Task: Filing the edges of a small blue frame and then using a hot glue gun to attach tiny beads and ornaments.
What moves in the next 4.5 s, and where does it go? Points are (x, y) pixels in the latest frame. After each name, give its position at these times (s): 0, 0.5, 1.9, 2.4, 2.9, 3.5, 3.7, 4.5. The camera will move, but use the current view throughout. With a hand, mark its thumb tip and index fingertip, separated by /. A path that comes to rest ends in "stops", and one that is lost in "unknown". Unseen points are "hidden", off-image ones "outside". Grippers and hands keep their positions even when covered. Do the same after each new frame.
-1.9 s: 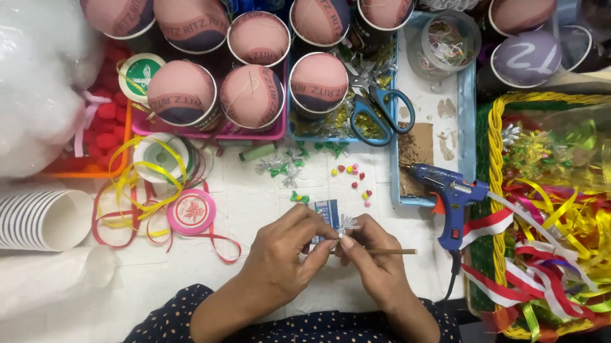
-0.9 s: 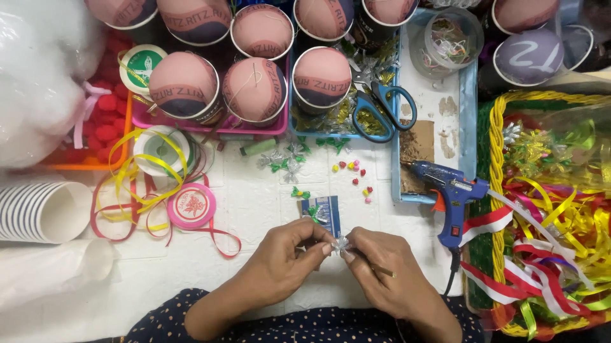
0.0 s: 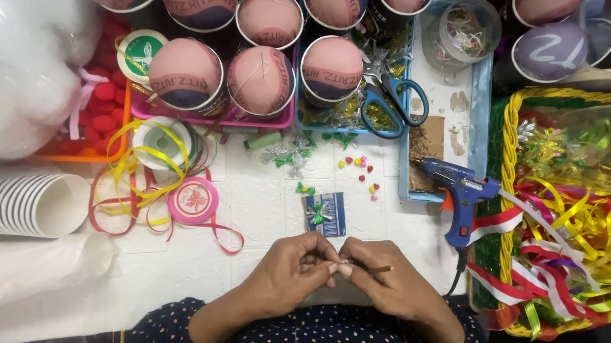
thin wooden stick: (370, 269) (371, 257) (331, 226) (358, 194) (385, 211) hidden hidden (333, 227)
silver foil bow: (343, 263) (328, 259) (314, 249) (312, 250) (327, 220) (327, 203) (327, 203) (322, 205)
green and silver foil bow: (318, 212) (318, 212) (323, 217) (344, 191) (337, 188) stops
left hand: (335, 267)/(336, 266) (315, 263)/(314, 263) (304, 253)/(318, 237) (303, 252)/(318, 229) (320, 222)/(329, 206) (306, 212)/(308, 190) (295, 193)/(297, 179) (290, 185)/(290, 181)
right hand: (339, 265)/(347, 275) (340, 247)/(340, 256) (336, 224)/(337, 221) (356, 194)/(359, 193) (367, 205)/(370, 195) (404, 223)/(391, 212) (392, 227)/(384, 218) (340, 228)/(335, 209)

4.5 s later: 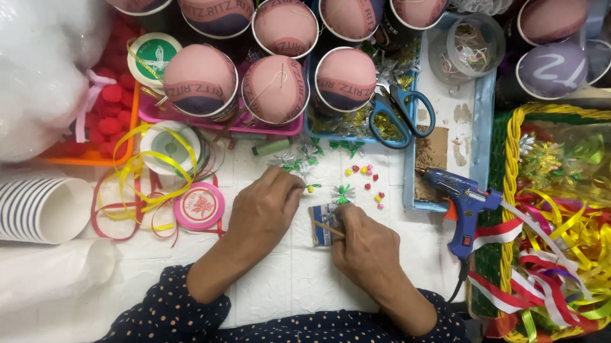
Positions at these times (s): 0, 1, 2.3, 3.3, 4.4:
thin wooden stick: (339, 233) (387, 237) (369, 232) (340, 164) (379, 261)
silver foil bow: (329, 212) (352, 229) (331, 231) stops
green bow with yellow bead: (310, 189) (314, 225) (309, 210) outside (310, 220)
left hand: (299, 191)/(300, 187) (305, 230)/(308, 229) (297, 214)/(301, 211) outside/(45, 259) (301, 226)/(304, 223)
right hand: (346, 234)/(341, 215) (357, 233)/(358, 234) (347, 225)/(350, 222) (322, 166)/(317, 135) (480, 249)/(489, 249)

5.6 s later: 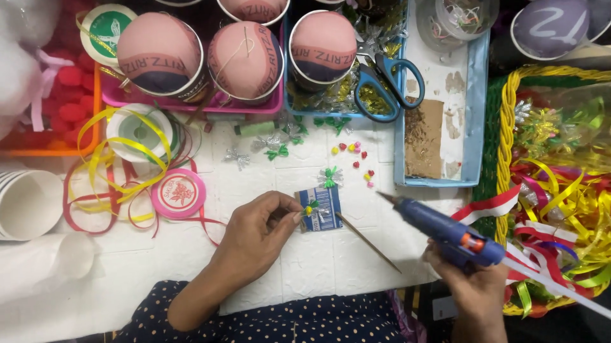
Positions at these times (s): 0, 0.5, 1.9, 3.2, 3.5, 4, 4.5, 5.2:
blue hot glue gun: (453, 236) (381, 241) (377, 239) (392, 238) stops
right hand: (430, 257)/(443, 237) (380, 255)/(381, 254) (378, 253)/(381, 256) (389, 258)/(388, 244) (388, 262)/(392, 248) (384, 257)/(381, 247) (385, 258)/(384, 252) (385, 256)/(384, 247)

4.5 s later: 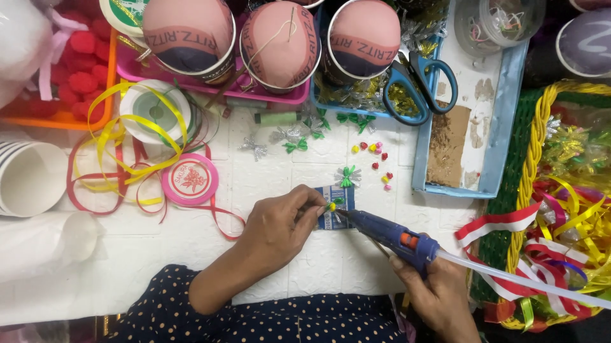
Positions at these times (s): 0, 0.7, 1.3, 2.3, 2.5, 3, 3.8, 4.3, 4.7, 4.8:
blue hot glue gun: (402, 242) (403, 241) (401, 244) (403, 237) (411, 236) stops
left hand: (320, 211)/(322, 204) (321, 212)/(322, 204) (322, 212)/(323, 204) (317, 221)/(321, 216) (316, 214)/(320, 210) (314, 210)/(316, 210) (319, 205)/(306, 222) stops
right hand: (396, 261)/(394, 254) (396, 259)/(394, 249) (398, 265)/(399, 259) (396, 257)/(390, 248) (405, 257)/(402, 251) stops

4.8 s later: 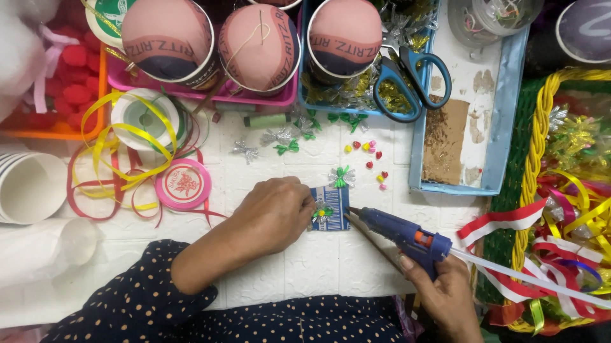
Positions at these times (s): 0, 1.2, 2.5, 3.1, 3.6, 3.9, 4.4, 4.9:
blue hot glue gun: (413, 236) (392, 245) (404, 245) (396, 246) (397, 245) (402, 245) (408, 244) (414, 239)
left hand: (312, 203)/(294, 225) (310, 206)/(288, 225) (313, 217)/(312, 211) (309, 216)/(314, 208) (316, 220)/(314, 211) (315, 220)/(315, 209) (319, 218)/(316, 215) (317, 218)/(315, 215)
right hand: (404, 259)/(401, 248) (387, 266)/(390, 270) (396, 266)/(399, 250) (388, 266)/(390, 249) (388, 264)/(391, 253) (391, 263)/(393, 252) (398, 262)/(401, 251) (403, 259)/(405, 248)

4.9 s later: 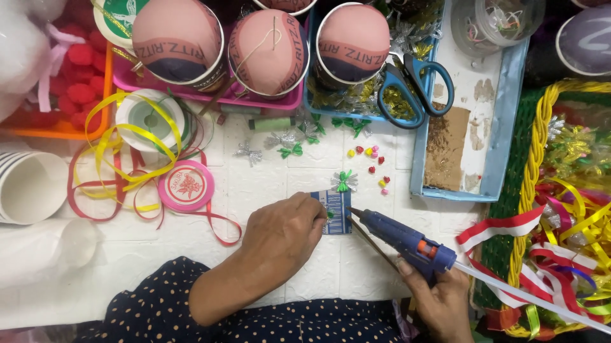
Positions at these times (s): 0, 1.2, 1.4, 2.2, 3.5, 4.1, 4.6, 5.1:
blue hot glue gun: (414, 244) (415, 242) (416, 243) (423, 242) (405, 248) (415, 250) (419, 251) (401, 244)
left hand: (320, 222)/(318, 219) (322, 220)/(320, 218) (322, 222)/(320, 220) (342, 174)/(338, 166) (311, 212)/(315, 204) (312, 215)/(319, 209) stops
right hand: (403, 264)/(405, 253) (404, 261)/(404, 254) (404, 260)/(405, 251) (412, 261)/(410, 254) (396, 266)/(402, 249) (401, 267)/(402, 256) (406, 269)/(411, 255) (395, 263)/(399, 241)

